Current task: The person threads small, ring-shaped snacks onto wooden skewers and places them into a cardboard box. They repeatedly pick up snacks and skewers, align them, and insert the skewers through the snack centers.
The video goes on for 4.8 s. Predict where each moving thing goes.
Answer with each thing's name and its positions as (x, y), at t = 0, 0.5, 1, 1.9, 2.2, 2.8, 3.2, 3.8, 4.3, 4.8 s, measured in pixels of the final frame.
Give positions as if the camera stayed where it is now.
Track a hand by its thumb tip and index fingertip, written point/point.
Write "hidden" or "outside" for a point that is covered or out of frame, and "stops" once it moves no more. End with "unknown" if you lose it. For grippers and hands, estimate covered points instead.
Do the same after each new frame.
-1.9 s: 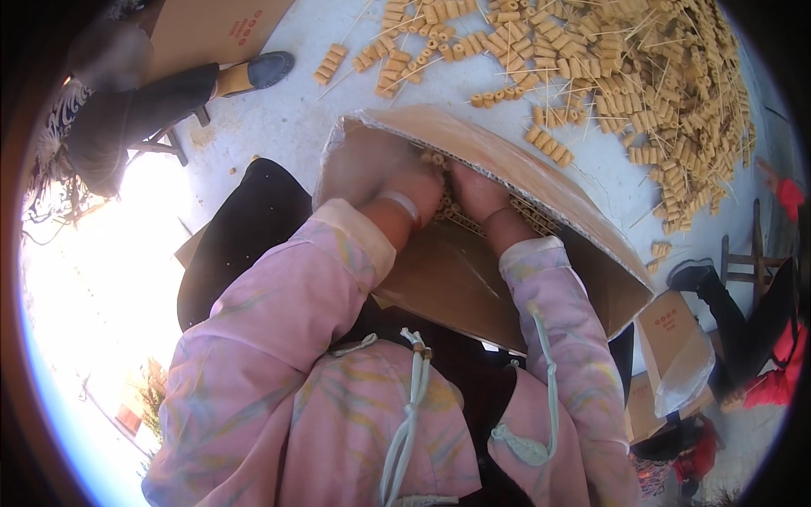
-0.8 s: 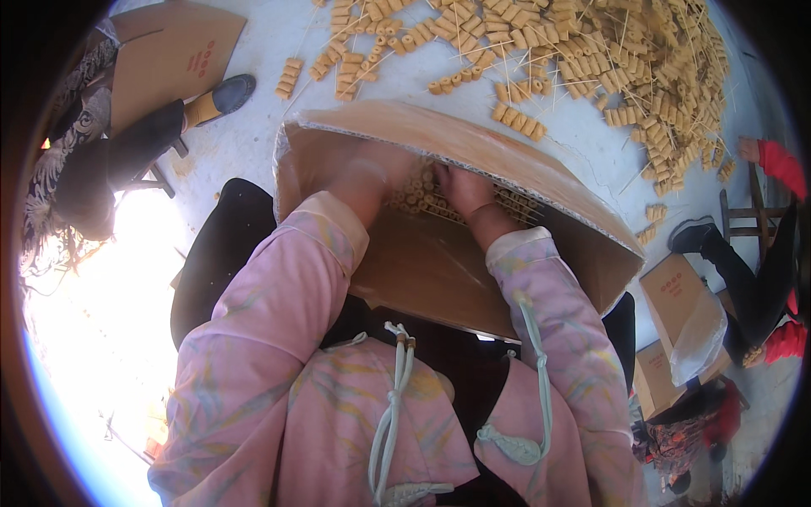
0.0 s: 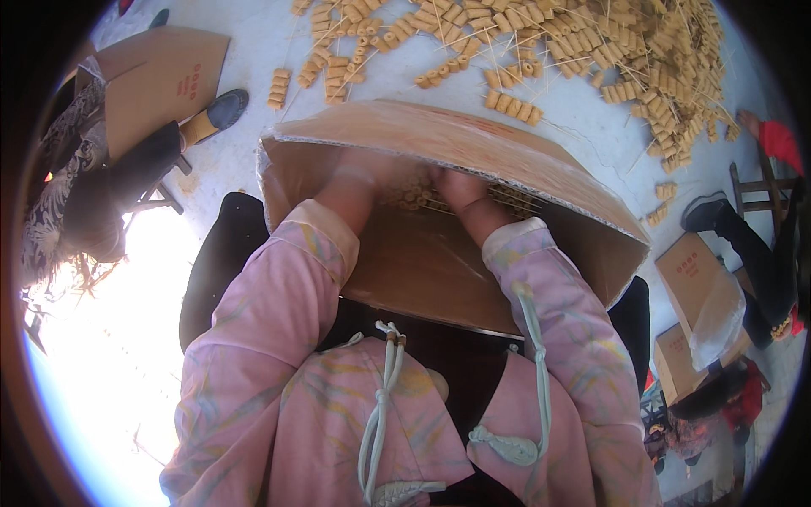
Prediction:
bunch of snack skewers: (413, 188) (414, 187) (409, 187) (407, 213) stops
right hand: (433, 154)/(434, 135) (427, 174)/(429, 159) (435, 176)/(437, 164) (465, 180)/(463, 152) (500, 218)/(497, 194) (403, 209)/(384, 187) (411, 212)/(393, 189) (650, 352)/(620, 357) (687, 381)/(660, 384) (677, 350)/(636, 354)

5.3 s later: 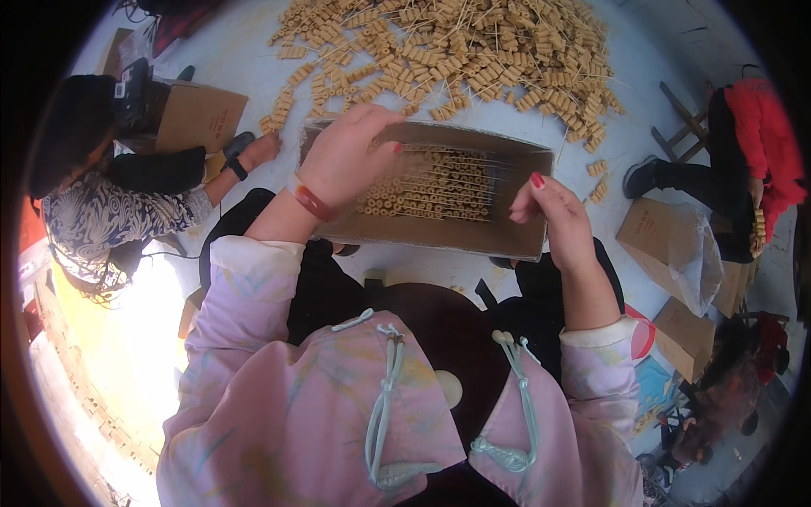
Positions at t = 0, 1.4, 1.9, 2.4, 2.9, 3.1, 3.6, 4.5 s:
left hand: (388, 147)/(397, 120) (409, 226)/(417, 192) (423, 232)/(430, 201) (422, 234)/(431, 202) (423, 236)/(433, 203) (419, 235)/(426, 205) stops
right hand: (537, 175)/(518, 204) (473, 253)/(473, 233) (479, 255)/(480, 233) (480, 258)/(480, 233) (477, 258)/(478, 232) (477, 261)/(477, 233) (471, 258)/(473, 234) (470, 259)/(475, 238)

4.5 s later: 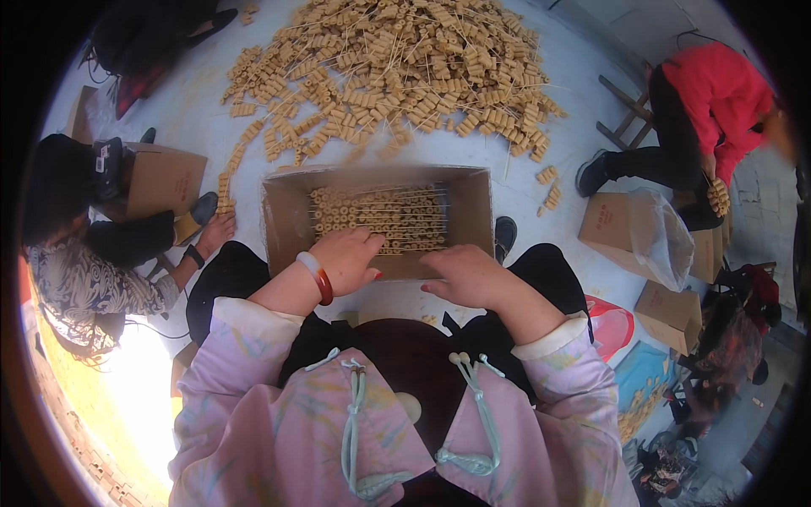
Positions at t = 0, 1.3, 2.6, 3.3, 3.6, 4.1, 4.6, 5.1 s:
bundle of ring snack skewers: hidden hidden hidden (464, 48) (497, 71) (341, 138) (362, 157) (353, 151)
left hand: (372, 274)/(379, 239) (387, 278)/(390, 273) (396, 293)/(401, 263) (373, 256)/(380, 232) (397, 264)/(407, 238) (329, 146)/(345, 122) (333, 143)/(372, 130) (359, 155)/(368, 140)
right hand: (426, 288)/(429, 267) (457, 270)/(452, 268) (462, 65)/(458, 56) (466, 60)/(470, 58) (500, 68)/(496, 69) (449, 199)/(433, 183) (384, 262)/(378, 226) (395, 291)/(372, 219)

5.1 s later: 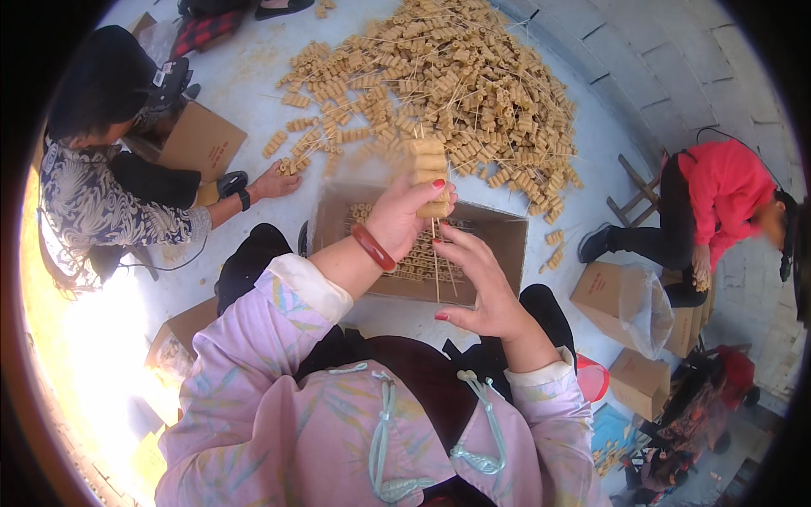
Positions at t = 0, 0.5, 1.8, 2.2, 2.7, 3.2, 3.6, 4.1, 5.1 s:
bundle of ring snack skewers: (430, 177) (453, 209) (428, 210) (421, 199) (414, 204) (411, 198) (401, 199) (393, 189) (434, 207)
single ring snack skewer: hidden hidden hidden hidden hidden hidden hidden (501, 179) (456, 210)
left hand: (437, 183)/(442, 172) (461, 216)/(462, 193) (403, 178)/(444, 187) (388, 170)/(428, 183) (385, 170)/(419, 183) (383, 164)/(418, 183) (376, 168)/(406, 182) (368, 161)/(396, 177) (407, 171)/(456, 177)
right hand: (437, 309)/(441, 241) (446, 250)/(476, 190) (434, 244)/(451, 202) (431, 246)/(451, 199) (419, 263)/(435, 214) (476, 231)/(488, 194) (518, 173)/(515, 170) (512, 168)/(510, 164) (448, 269)/(447, 263)

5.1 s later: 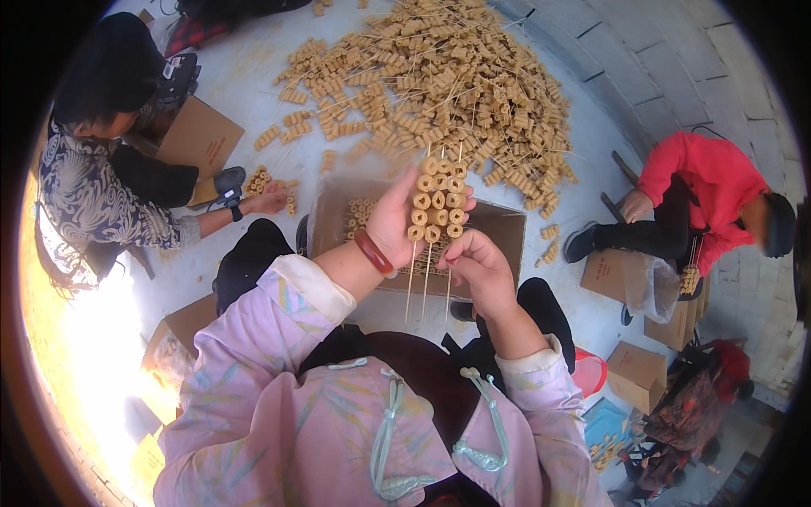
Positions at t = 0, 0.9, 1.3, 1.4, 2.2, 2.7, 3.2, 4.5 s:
bundle of ring snack skewers: (435, 200) (437, 191) (425, 185) (416, 182) (390, 161) (411, 175) (410, 169) (398, 156)
single ring snack skewer: hidden hidden hidden hidden (473, 132) (500, 136) (436, 160) (423, 151)
left hand: (409, 165)/(456, 171) (412, 167)/(444, 168) (402, 159)/(428, 159) (396, 153)/(418, 152) (380, 148)/(380, 147) (387, 151)/(417, 151) (376, 143)/(418, 140) (365, 135)/(394, 134)
right hand: (449, 261)/(448, 255) (428, 225)/(465, 180) (449, 205)/(473, 165) (486, 169)/(491, 151) (475, 157)/(471, 145) (515, 161)/(510, 151) (448, 228)/(444, 203) (440, 198)/(433, 190)

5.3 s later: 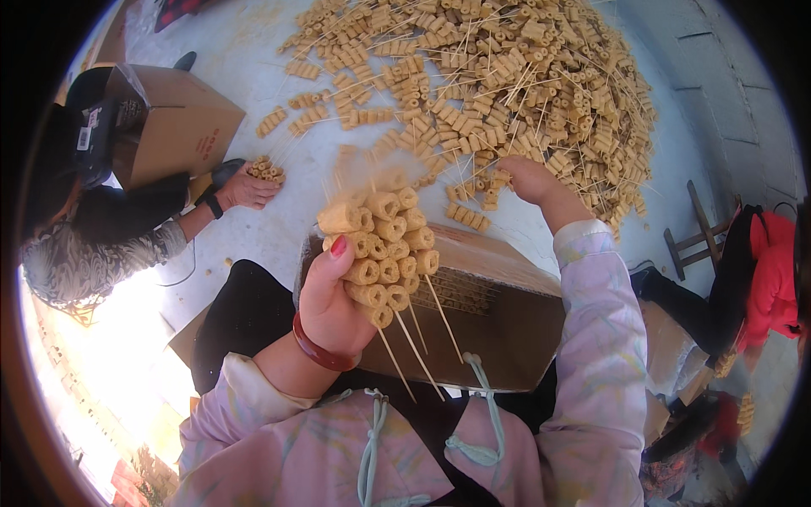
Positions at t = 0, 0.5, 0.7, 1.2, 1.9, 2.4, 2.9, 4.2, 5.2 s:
bundle of ring snack skewers: (380, 251) (397, 259) (415, 282) (435, 357) (476, 395) (441, 407) (434, 390) (440, 391) (454, 392)
single ring snack skewer: (509, 158) (520, 165) (563, 176) (507, 358) hidden hidden hidden hidden hidden
left hand: (333, 233)/(391, 200) (347, 239)/(411, 204) (356, 254)/(436, 224) (389, 326)/(468, 322) (432, 365)/(510, 360) (387, 424)/(488, 407) (375, 389)/(480, 360) (414, 368)/(497, 354) (417, 351)/(500, 346)
right hand: (515, 177)/(499, 167) (541, 189)/(538, 181) (559, 225)/(561, 208) (482, 377)/(491, 351) (465, 430)/(557, 402) (382, 439)/(555, 370) (387, 400)/(541, 394) (383, 423)/(504, 404) (405, 434)/(466, 416)

